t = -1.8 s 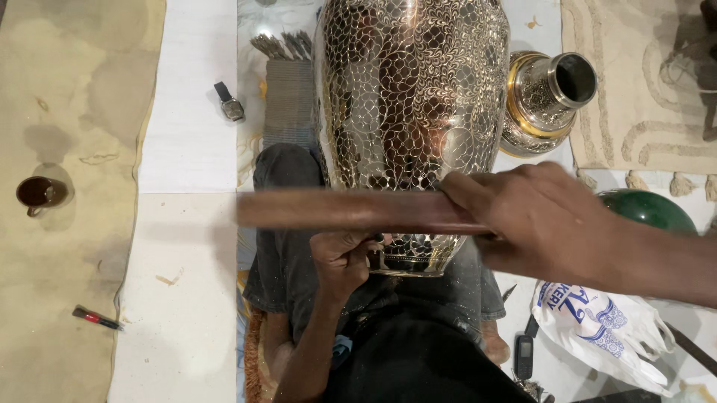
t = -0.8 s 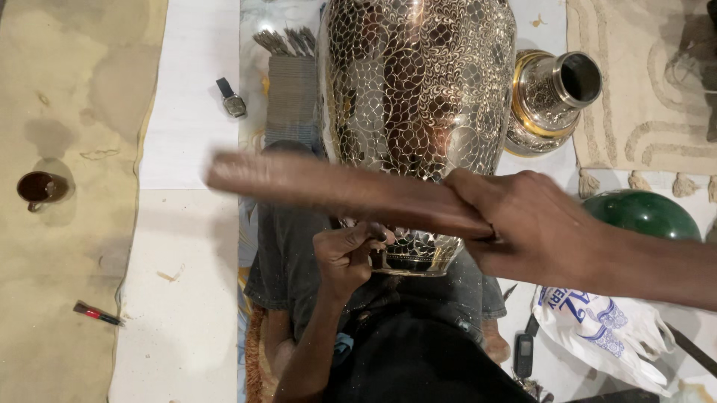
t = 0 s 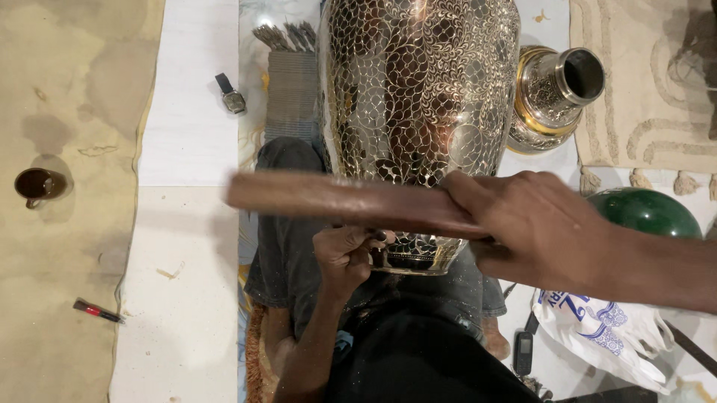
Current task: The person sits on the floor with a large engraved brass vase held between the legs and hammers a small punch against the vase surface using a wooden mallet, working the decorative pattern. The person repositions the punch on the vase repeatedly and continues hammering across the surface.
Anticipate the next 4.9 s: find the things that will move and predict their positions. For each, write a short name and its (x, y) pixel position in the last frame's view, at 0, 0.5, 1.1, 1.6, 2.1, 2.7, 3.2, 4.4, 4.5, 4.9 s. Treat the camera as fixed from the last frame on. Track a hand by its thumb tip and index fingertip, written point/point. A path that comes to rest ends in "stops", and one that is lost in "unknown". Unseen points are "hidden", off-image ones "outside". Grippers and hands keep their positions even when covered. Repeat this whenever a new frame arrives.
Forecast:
wooden mallet stick: (367, 205) (372, 217) (367, 215) (380, 220) (415, 187) (396, 215) (368, 220) (382, 163) (395, 220) (376, 186)
small metal punch: (378, 236) (375, 244) (377, 241) (384, 234) (393, 225) (394, 248) hidden (405, 240) (401, 252) (408, 240)
left hand: (367, 231)/(381, 225) (362, 240)/(382, 233) (371, 253)/(383, 228) (364, 249)/(357, 229) (398, 233)/(399, 213) (381, 244)/(399, 229) (385, 260)/(389, 263) (399, 264)/(398, 234) (403, 267)/(401, 253) (383, 252)/(402, 231)
right hand: (485, 241)/(460, 208) (493, 236)/(464, 206) (490, 229)/(457, 207) (507, 236)/(484, 208) (477, 255)/(477, 226) (500, 247)/(477, 201) (525, 253)/(493, 227) (514, 256)/(503, 212) (519, 259)/(502, 224) (502, 245)/(498, 209)

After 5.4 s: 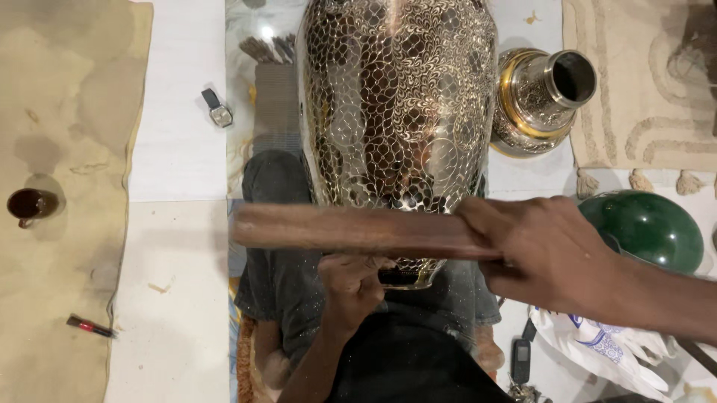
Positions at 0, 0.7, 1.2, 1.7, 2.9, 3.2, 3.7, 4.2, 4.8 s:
wooden mallet stick: (372, 232) (440, 161) (516, 226) (476, 202) (379, 173) (360, 140) (369, 155) (377, 172) (364, 130)
small metal punch: (387, 266) (299, 221) (386, 187) (391, 201) (376, 207) (375, 204) (375, 204) (375, 211) (378, 205)
left hand: (371, 260)/(392, 250) (324, 242)/(306, 219) (377, 208)/(389, 179) (378, 215)/(391, 187) (355, 223)/(377, 193) (354, 228)/(373, 192) (353, 225)/(375, 190) (353, 219)/(377, 201) (351, 230)/(375, 192)
right hand: (495, 268)/(475, 223) (476, 244)/(491, 221) (463, 282)/(471, 280) (444, 262)/(455, 254) (486, 191)/(474, 173) (469, 197)/(461, 171) (482, 189)/(473, 162) (482, 198)/(476, 167) (469, 192)/(469, 169)

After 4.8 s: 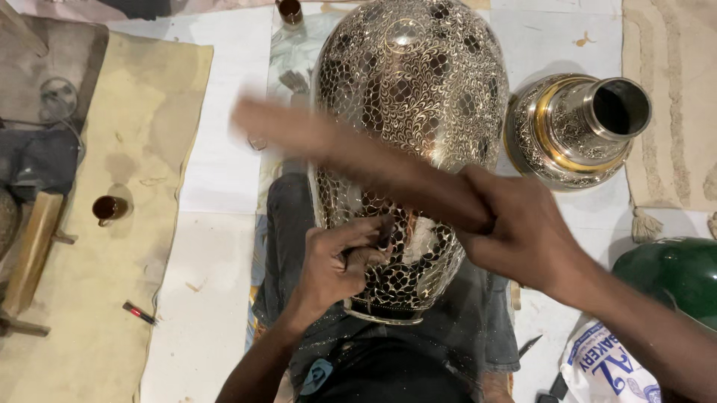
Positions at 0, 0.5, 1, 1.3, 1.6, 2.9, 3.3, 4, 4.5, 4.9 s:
wooden mallet stick: (364, 163) (366, 187) (503, 138) (484, 205) (498, 169) (454, 206) (454, 208) (470, 209) (450, 214) (452, 217)
small metal punch: (384, 233) (386, 234) (367, 211) (402, 233) (402, 228) (415, 232) (418, 234) (423, 233) (419, 238) (419, 240)
left hand: (357, 254)/(380, 220) (359, 249)/(383, 223) (362, 230)/(376, 208) (375, 236)/(402, 219) (368, 238)/(400, 214) (365, 238)/(414, 217) (373, 237)/(419, 224) (371, 238)/(422, 224) (374, 239)/(420, 226) (377, 242)/(419, 229)
right hand: (467, 231)/(468, 207) (471, 234)/(457, 206) (460, 232)/(472, 229) (468, 285)/(483, 274) (486, 268)/(498, 252) (507, 273)/(516, 250) (501, 272)/(511, 257) (497, 273)/(502, 255) (497, 273)/(512, 261) (501, 281)/(510, 262)

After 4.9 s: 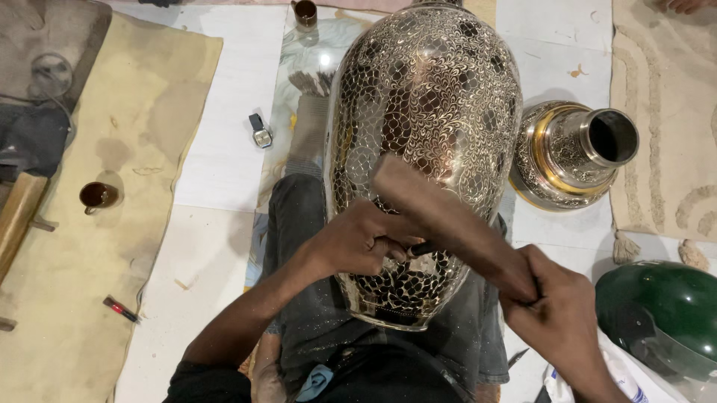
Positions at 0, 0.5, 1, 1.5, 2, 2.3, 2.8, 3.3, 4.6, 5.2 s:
wooden mallet stick: (456, 228) (567, 216) (459, 234) (501, 224) (501, 240) (490, 230) (617, 244) (511, 265) (528, 270) (532, 263)
small metal punch: (423, 249) (430, 246) (424, 247) (427, 243) (432, 245) (434, 249) (439, 251) (442, 254) (319, 204) (249, 220)
left hand: (380, 248)/(424, 238) (382, 250)/(433, 235) (385, 247)/(428, 236) (383, 251)/(430, 230) (387, 251)/(436, 230) (386, 253)/(441, 231) (392, 258)/(444, 239) (402, 253)/(448, 243) (338, 208)/(339, 199) (246, 203)/(263, 211)
right hand: (501, 292)/(511, 275) (493, 282)/(510, 280) (500, 295)/(512, 288) (500, 282)/(517, 275) (502, 293)/(514, 277) (494, 284)/(506, 272) (498, 281)/(511, 283) (503, 302)/(515, 296) (470, 327)/(482, 320) (472, 312)/(484, 301)

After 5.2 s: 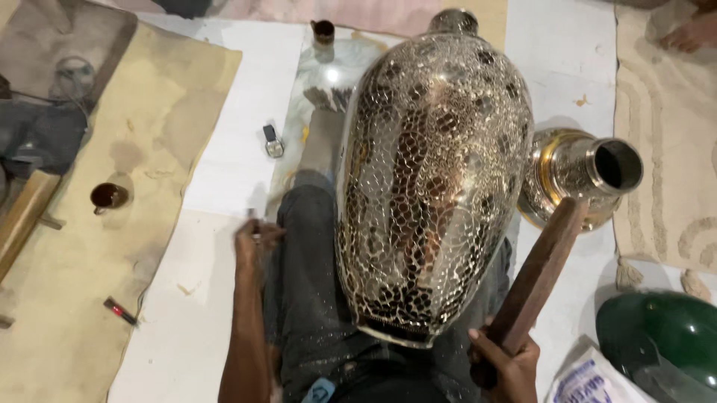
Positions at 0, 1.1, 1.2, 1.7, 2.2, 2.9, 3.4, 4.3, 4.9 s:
wooden mallet stick: (536, 285) (505, 252) (477, 233) (382, 190) (376, 207) (378, 167) (393, 200) (399, 204) (400, 192)
small metal punch: (254, 227) (374, 231) (377, 235) (385, 233) (389, 239) (394, 228) (396, 236) (402, 238) (403, 236)
left hand: (252, 211)/(269, 219) (379, 249)/(387, 219) (380, 246)/(388, 225) (383, 242)/(394, 233) (381, 240)/(396, 223) (382, 241)/(400, 231) (385, 240)/(399, 221) (384, 244)/(404, 226) (386, 241)/(403, 227)
right hand: (474, 332)/(486, 321) (462, 332)/(475, 308) (461, 320)/(475, 299) (488, 254)/(475, 232) (476, 245)/(462, 215) (483, 247)/(475, 224) (493, 252)/(489, 226) (501, 254)/(487, 235) (493, 263)/(484, 232)

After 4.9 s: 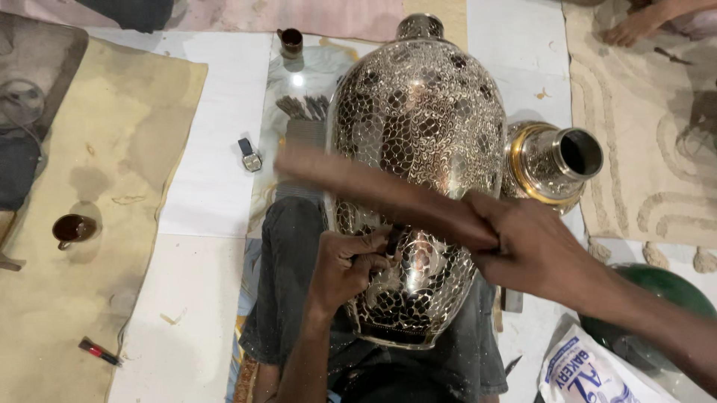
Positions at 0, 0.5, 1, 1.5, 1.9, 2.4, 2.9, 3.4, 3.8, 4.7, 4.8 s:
wooden mallet stick: (388, 197) (389, 193) (401, 170) (407, 181) (412, 222) (518, 247) (457, 246) (530, 211) (490, 236) (460, 246) (522, 252)
small metal punch: (393, 240) (395, 241) (396, 240) (399, 244) (396, 250) (402, 233) (412, 257) (417, 257) (423, 259) (426, 263) (431, 263)
left hand: (376, 246)/(393, 230) (378, 246)/(394, 232) (378, 246)/(392, 235) (372, 254)/(398, 237) (377, 238)/(395, 243) (385, 254)/(409, 229) (368, 261)/(419, 245) (372, 268)/(420, 245) (381, 275)/(428, 244) (380, 273)/(439, 252) (383, 274)/(439, 251)
right hand: (484, 258)/(472, 229) (485, 256)/(475, 224) (481, 246)/(486, 227) (488, 270)/(477, 241) (498, 279)/(496, 247) (471, 317)/(483, 313) (472, 313)/(484, 289) (497, 297)/(505, 278) (500, 302)/(506, 279) (503, 307)/(510, 289) (502, 310)/(509, 290)

